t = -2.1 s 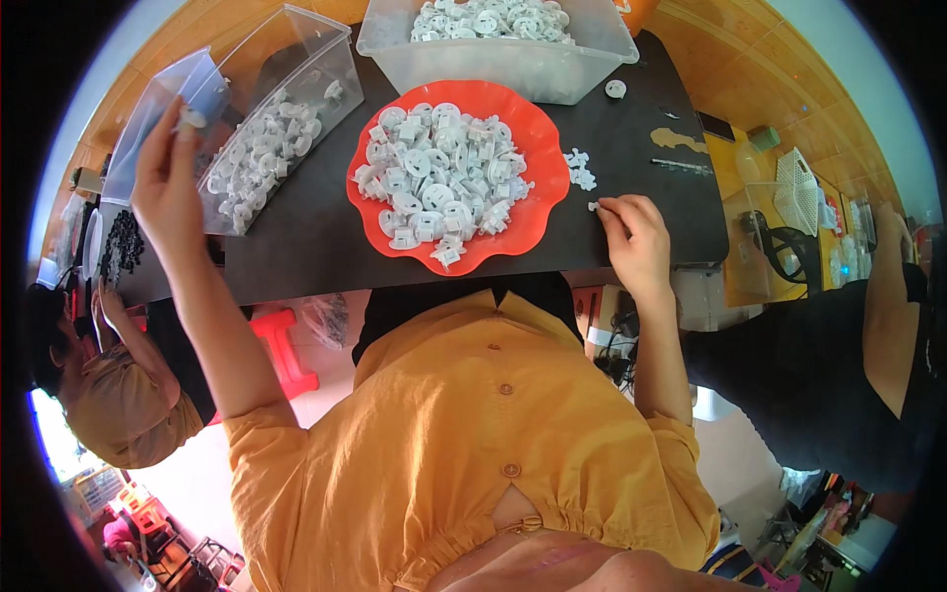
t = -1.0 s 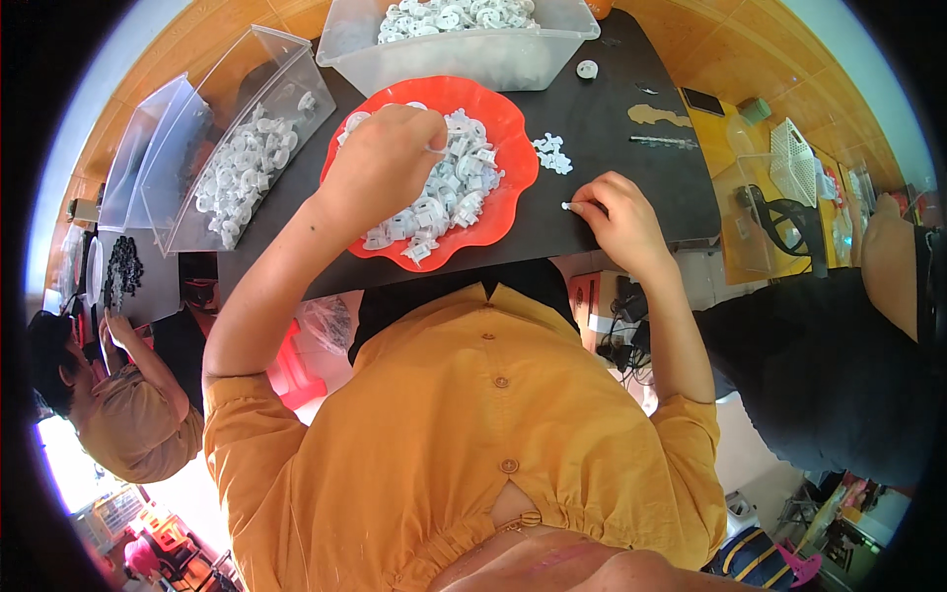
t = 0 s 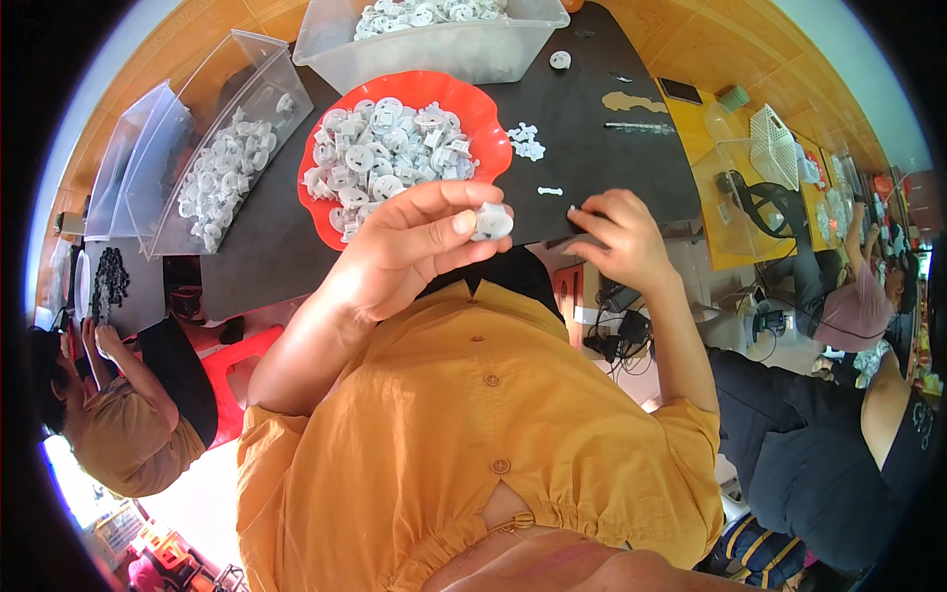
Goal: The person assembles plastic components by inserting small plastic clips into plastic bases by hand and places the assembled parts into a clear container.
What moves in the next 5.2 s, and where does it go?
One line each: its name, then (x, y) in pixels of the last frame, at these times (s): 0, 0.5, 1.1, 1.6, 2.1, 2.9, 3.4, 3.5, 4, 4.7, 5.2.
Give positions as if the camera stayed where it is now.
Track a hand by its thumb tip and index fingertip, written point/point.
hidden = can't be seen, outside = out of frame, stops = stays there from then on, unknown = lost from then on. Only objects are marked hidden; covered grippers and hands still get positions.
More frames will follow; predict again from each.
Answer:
white round plastic base: (491, 222) (478, 190) (453, 185) (445, 186) (449, 193) (191, 144) hidden hidden hidden hidden hidden
white round plastic base: hidden hidden hidden hidden hidden hidden hidden (428, 126) (432, 143) (393, 183) (382, 187)
small white plastic clip: (556, 191) (556, 191) (556, 191) (556, 191) (556, 191) (556, 191) (556, 191) (558, 193) (519, 189) (425, 184) (396, 181)
left hand: (462, 218)/(492, 191) (454, 198)/(475, 162) (455, 215)/(453, 163) (447, 214)/(445, 168) (448, 217)/(447, 170) (181, 133)/(171, 119) (432, 139)/(430, 115) (432, 138)/(432, 116) (438, 163)/(449, 129) (383, 201)/(394, 149) (379, 204)/(384, 153)
right hand: (584, 243)/(582, 219) (509, 190)/(513, 180) (469, 191)/(474, 176) (464, 195)/(466, 182) (469, 189)/(474, 183) (559, 135)/(537, 125) (586, 188)/(581, 173) (575, 203)/(571, 189) (567, 245)/(568, 235) (440, 184)/(436, 177) (412, 182)/(411, 178)

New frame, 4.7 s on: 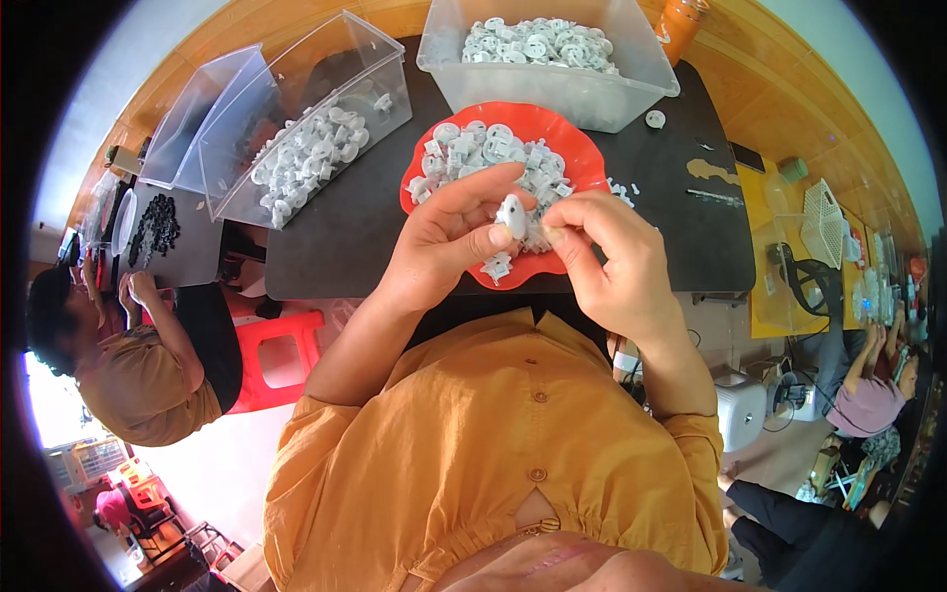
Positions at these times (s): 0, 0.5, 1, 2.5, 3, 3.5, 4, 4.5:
white round plastic base: hidden hidden hidden hidden (466, 184) (514, 188) (520, 194) (520, 199)
small white plastic clip: hidden hidden hidden (623, 260) (561, 205) (536, 195) hidden hidden
small white plastic clip: (545, 226) (518, 218) hidden hidden hidden hidden hidden hidden
left hand: (501, 233)/(517, 185) (492, 233)/(505, 185) (491, 230)/(506, 185) (466, 194)/(475, 174) (472, 197)/(479, 176) (505, 183)/(525, 163) (519, 217)/(517, 169) (527, 222)/(519, 182)
right hand: (558, 230)/(559, 224) (530, 220)/(534, 218) (515, 218)/(516, 217) (620, 259)/(626, 250) (578, 202)/(573, 188) (541, 201)/(541, 194) (535, 198)/(546, 189) (535, 209)/(539, 196)

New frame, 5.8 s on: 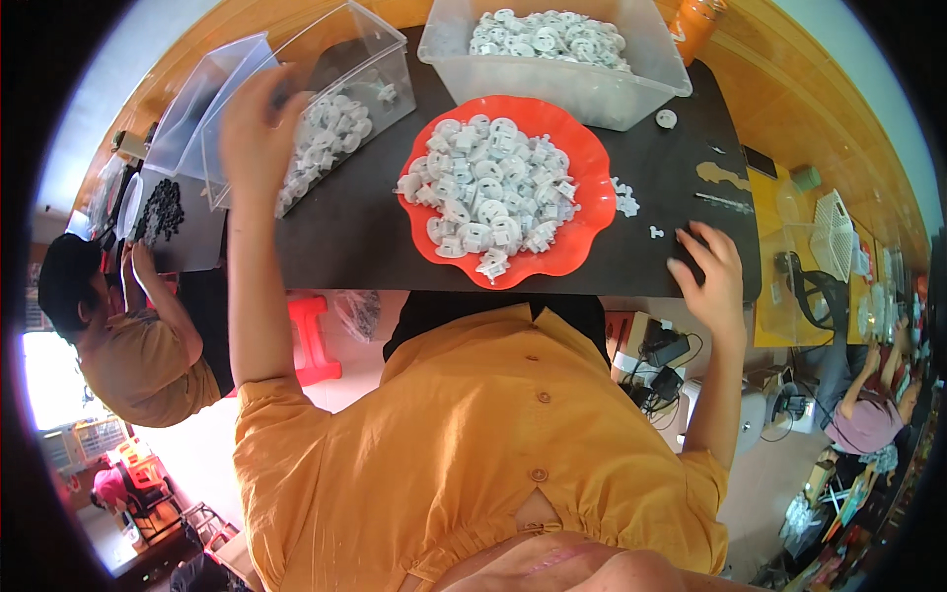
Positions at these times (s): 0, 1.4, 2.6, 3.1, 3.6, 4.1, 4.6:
white round plastic base: hidden (503, 178) (485, 180) (483, 192) (272, 111) hidden hidden
left hand: (302, 103)/(291, 77) (494, 206)/(496, 154) (488, 206)/(487, 164) (479, 216)/(473, 169) (263, 90)/(244, 67) (523, 192)/(528, 171) (516, 180)/(535, 164)
right hand: (684, 259)/(682, 237) (534, 174)/(536, 167) (501, 188)/(502, 184) (524, 200)/(520, 194) (647, 288)/(664, 250) (639, 299)/(644, 289) (547, 203)/(549, 200)

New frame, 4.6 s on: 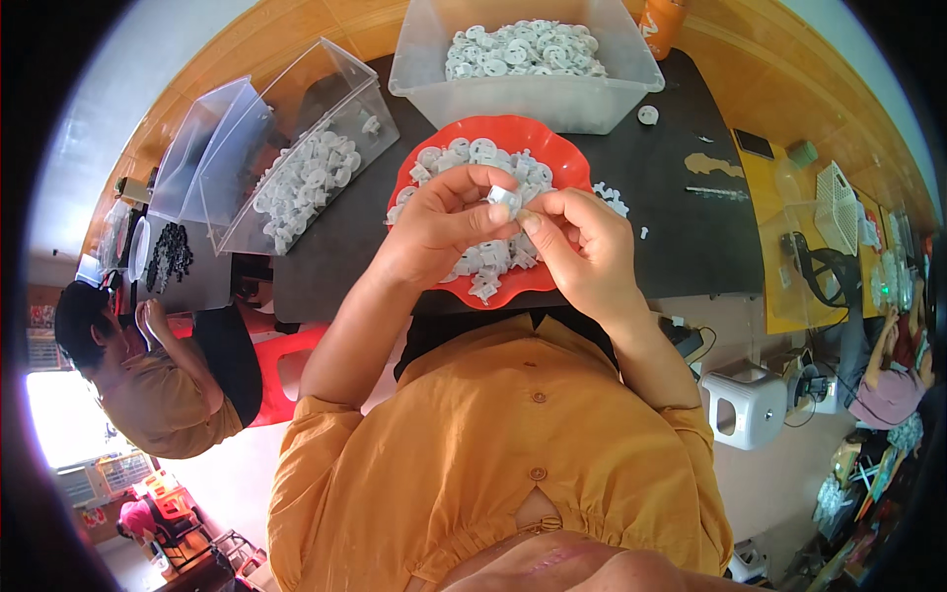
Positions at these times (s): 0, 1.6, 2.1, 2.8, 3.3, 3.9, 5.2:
white round plastic base: (505, 201) (482, 209) (224, 146) hidden hidden hidden hidden
white round plastic base: hidden hidden hidden hidden (503, 192) (496, 203) (492, 207)
small white plastic clip: (644, 232) (644, 232) (642, 230) (626, 284) (520, 198) hidden hidden
left hand: (495, 202)/(515, 183) (462, 219)/(486, 183) (224, 158)/(212, 137) (477, 174)/(486, 150) (476, 189)/(509, 168) (483, 204)/(500, 184) (472, 208)/(495, 188)
right hand: (528, 221)/(531, 216) (501, 202)/(499, 200) (651, 233)/(654, 222) (630, 291)/(634, 284) (534, 208)/(520, 190) (520, 212)/(511, 198) (501, 216)/(505, 211)

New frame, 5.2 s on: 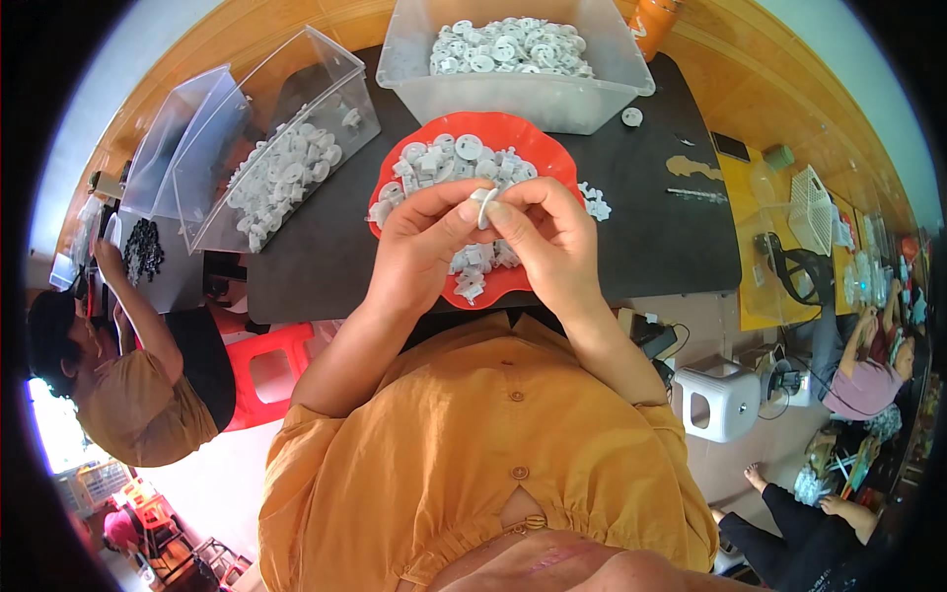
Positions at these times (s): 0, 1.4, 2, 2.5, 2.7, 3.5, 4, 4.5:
white round plastic base: hidden hidden (499, 216) (514, 230) (519, 231) (500, 234) (493, 249) (489, 248)
small white plastic clip: hidden (579, 252) (593, 255) (607, 254) stops
left hand: (464, 205)/(487, 186) (478, 161)/(469, 149) (496, 225)/(504, 194) (484, 216)/(520, 205) (485, 220)/(518, 206) (501, 264)/(494, 213) (498, 272)/(492, 230) (497, 272)/(489, 230)
right hand: (494, 215)/(498, 210) (599, 258)/(591, 249) (609, 264)/(603, 254) (582, 310)/(585, 290) (583, 301)/(584, 298) (523, 236)/(527, 228) (508, 242)/(510, 232) (505, 247)/(505, 236)

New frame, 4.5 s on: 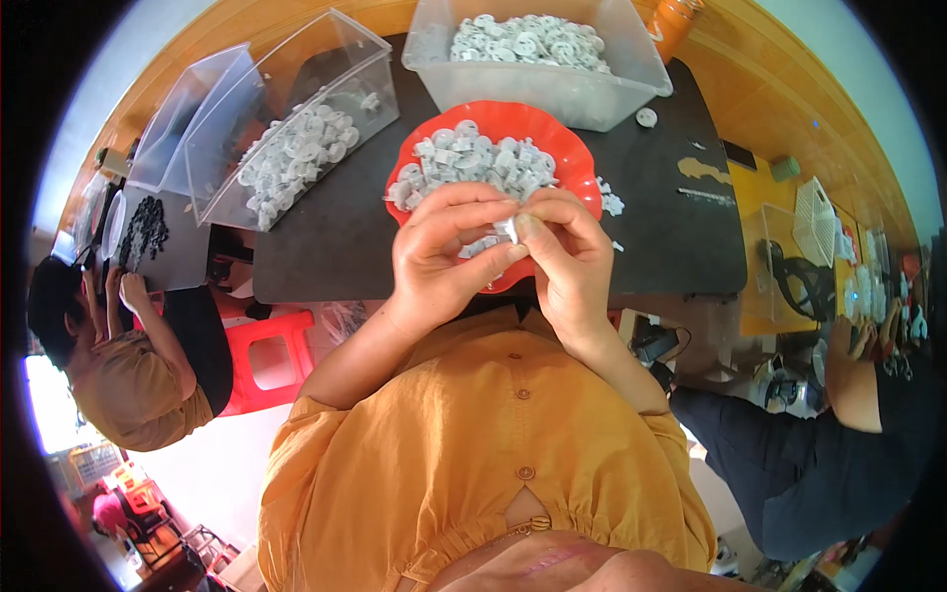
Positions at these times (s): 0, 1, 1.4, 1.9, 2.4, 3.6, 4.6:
white round plastic base: hidden hidden (544, 164) (524, 171) (517, 176) (333, 116) hidden
small white plastic clip: (617, 246) (582, 203) (561, 179) hidden hidden hidden hidden
left hand: (514, 255)/(510, 211) (489, 163)/(506, 152) (526, 161)/(539, 143) (505, 180)/(523, 148) (505, 193)/(513, 155) (324, 131)/(312, 103) (521, 191)/(527, 169)
right hand: (524, 230)/(524, 219) (611, 276)/(616, 268) (562, 193)/(565, 178) (543, 186)/(547, 176) (535, 196)/(539, 188) (632, 194)/(628, 189) (599, 297)/(605, 266)

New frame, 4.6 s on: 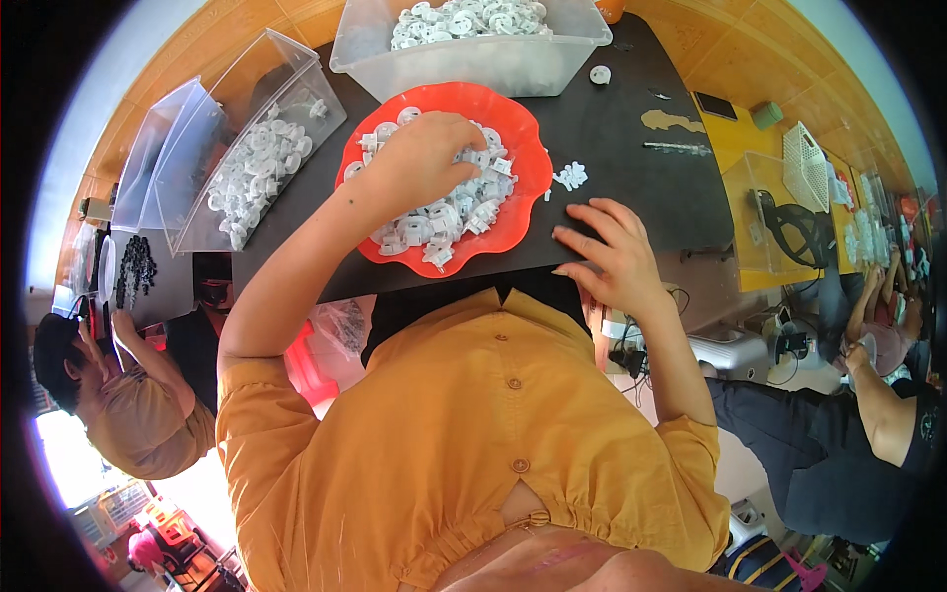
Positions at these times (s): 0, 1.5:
left hand: (472, 171)/(475, 148) (417, 187)/(443, 154)
right hand: (571, 268)/(572, 235) (453, 194)/(457, 188)

